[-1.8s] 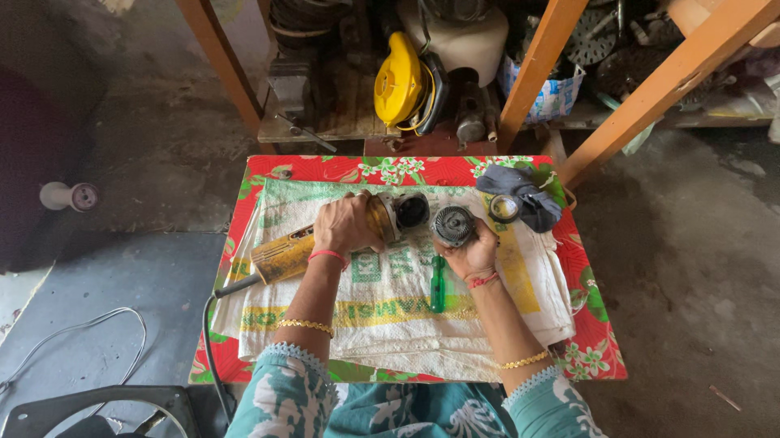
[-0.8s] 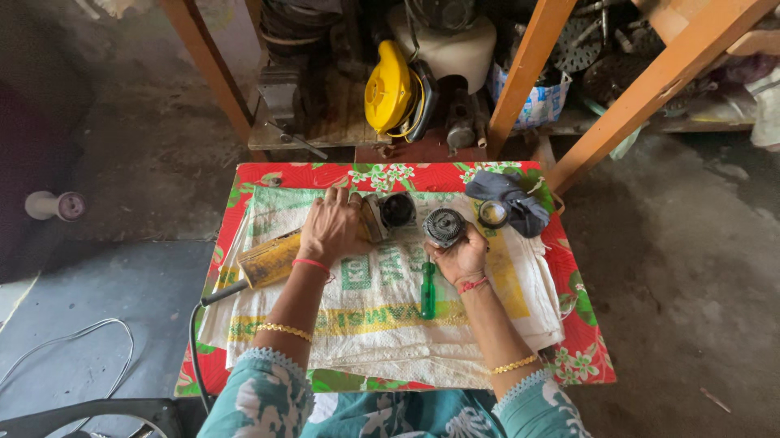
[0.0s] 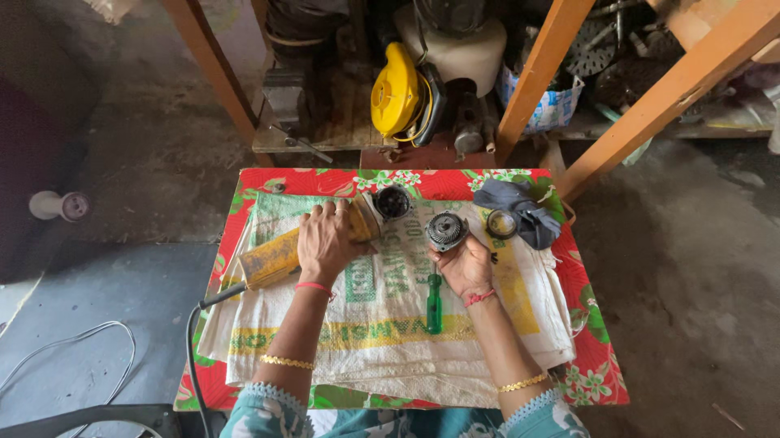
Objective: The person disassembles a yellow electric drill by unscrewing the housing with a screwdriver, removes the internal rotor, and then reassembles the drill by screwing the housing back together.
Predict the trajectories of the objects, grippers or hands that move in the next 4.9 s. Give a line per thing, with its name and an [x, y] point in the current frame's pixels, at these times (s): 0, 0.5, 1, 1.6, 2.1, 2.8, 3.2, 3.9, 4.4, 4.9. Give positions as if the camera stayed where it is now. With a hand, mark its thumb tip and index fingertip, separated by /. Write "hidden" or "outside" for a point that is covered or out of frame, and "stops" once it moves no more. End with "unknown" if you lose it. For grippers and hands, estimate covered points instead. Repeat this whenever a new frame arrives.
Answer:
yellow power tool body: [322, 238] [325, 254] [327, 269] [332, 266] [334, 261] [331, 250] [329, 257] stops
round metal gear and spindle assembly: [446, 231] [452, 234] [465, 236] [464, 230] [447, 246] [466, 238] [451, 233] [447, 233] stops
left hand: [372, 252]/[342, 203] [377, 276]/[352, 222] [379, 277]/[354, 233] [382, 279]/[358, 235] [387, 270]/[358, 231] [389, 266]/[352, 218] stops
right hand: [465, 221]/[444, 214] [474, 221]/[452, 217] [486, 214]/[473, 213] [467, 197]/[466, 215] [469, 235]/[460, 230] [489, 224]/[470, 215] [466, 225]/[454, 220] [451, 233]/[459, 224] [441, 255]/[458, 221] [439, 253]/[452, 229]

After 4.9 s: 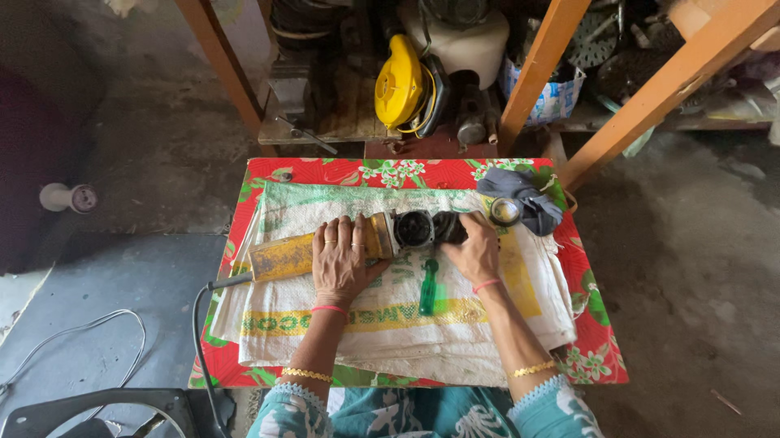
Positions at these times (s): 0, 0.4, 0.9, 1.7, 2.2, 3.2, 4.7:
round metal gear and spindle assembly: [448, 227] [461, 218] [456, 220] [449, 223] [450, 223] [448, 225] [462, 218]

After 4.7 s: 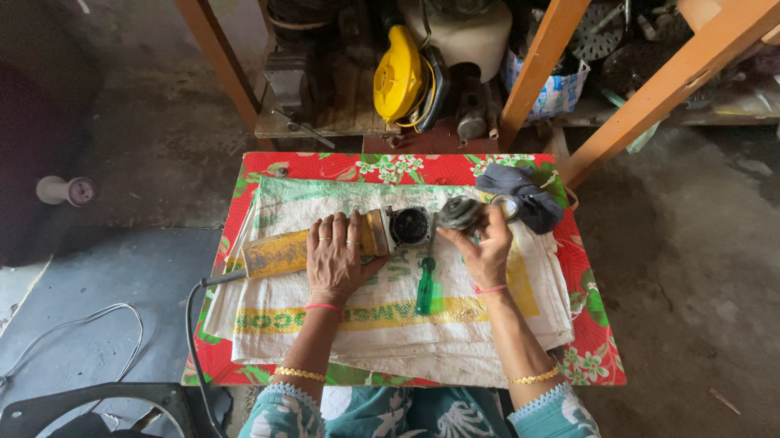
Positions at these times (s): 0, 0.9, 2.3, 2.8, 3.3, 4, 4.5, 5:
yellow power tool body: [334, 245] [335, 245] [339, 244] [338, 248] [338, 258] [336, 256] [342, 259] [343, 271]
left hand: [387, 255]/[352, 210] [388, 258]/[355, 211] [392, 256]/[357, 210] [383, 263]/[357, 213] [374, 285]/[353, 240] [369, 285]/[352, 229] [386, 287]/[354, 230] [389, 293]/[365, 242]
right hand: [441, 230]/[464, 212] [437, 231]/[461, 209] [464, 218]/[475, 216] [423, 256]/[438, 193] [437, 256]/[438, 195] [454, 225]/[428, 212] [410, 255]/[406, 229] [415, 277]/[409, 245]

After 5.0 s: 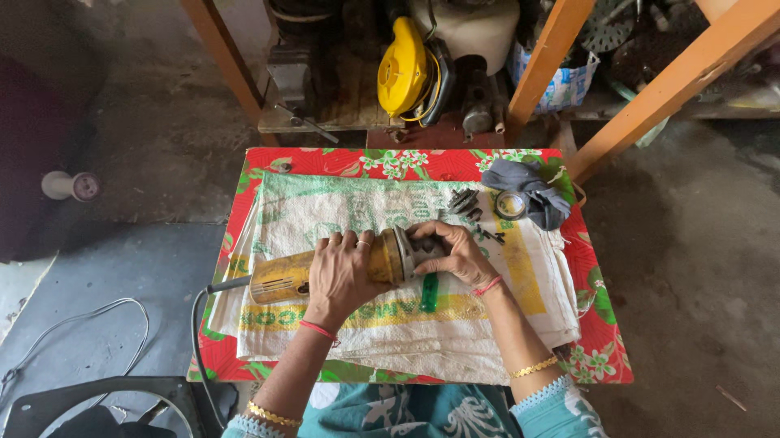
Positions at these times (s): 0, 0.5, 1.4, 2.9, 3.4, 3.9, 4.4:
yellow power tool body: [347, 266] [348, 272] [334, 250] [358, 213] stops
green-handled screwdriver: [431, 277] [431, 277] [431, 277] [439, 268] [471, 262] stops
left hand: [393, 289]/[369, 238] [365, 304]/[330, 237] [292, 282]/[250, 234] [414, 251]/[389, 209] [411, 247]/[390, 211] stops
right hand: [419, 273]/[413, 241] [417, 275]/[409, 235] [385, 281]/[394, 217] [434, 287]/[447, 257] [484, 276]/[483, 254] [483, 278]/[483, 260] [482, 278]/[481, 262]

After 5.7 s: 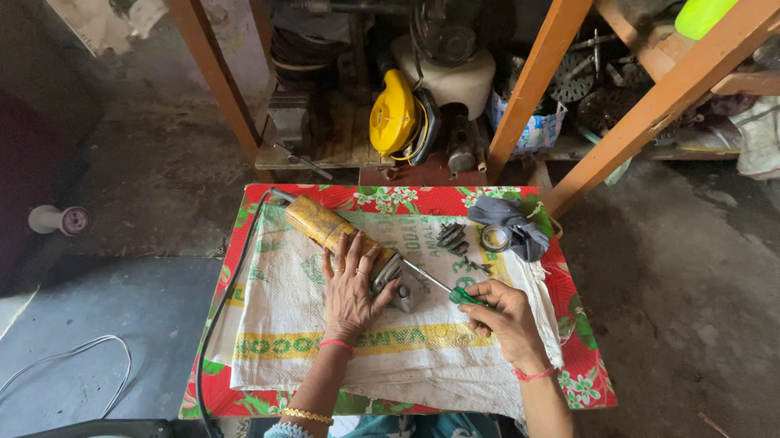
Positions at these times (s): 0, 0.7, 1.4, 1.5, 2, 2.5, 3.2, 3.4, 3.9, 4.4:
green-handled screwdriver: [456, 294] [454, 300] [444, 297] [444, 296] [440, 289] [445, 286] [459, 282] stops
left hand: [399, 280]/[377, 243] [399, 280]/[372, 242] [347, 368]/[323, 334] [345, 365]/[321, 332] [340, 347]/[318, 322] [396, 242]/[381, 215] [400, 262]/[381, 227] stops
right hand: [465, 308]/[465, 296] [456, 314]/[457, 304] [445, 309]/[453, 307] [444, 308]/[452, 307] [439, 299]/[445, 300] [452, 296]/[453, 291] [473, 299]/[472, 290] [467, 300]/[466, 293] [463, 300]/[463, 292] [474, 289]/[468, 286]

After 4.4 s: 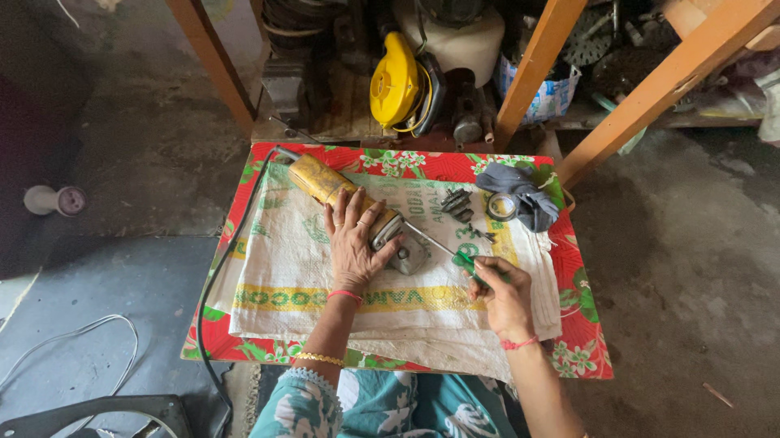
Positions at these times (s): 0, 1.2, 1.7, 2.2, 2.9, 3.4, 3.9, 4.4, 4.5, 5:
right hand: [479, 265]/[474, 262] [475, 260]/[470, 267] [463, 270]/[468, 261] [464, 269]/[469, 258] [465, 271]/[468, 257] [459, 279]/[459, 265] [459, 279]/[460, 265] [457, 275]/[459, 263] [456, 274]/[454, 264] [459, 271]/[454, 269]

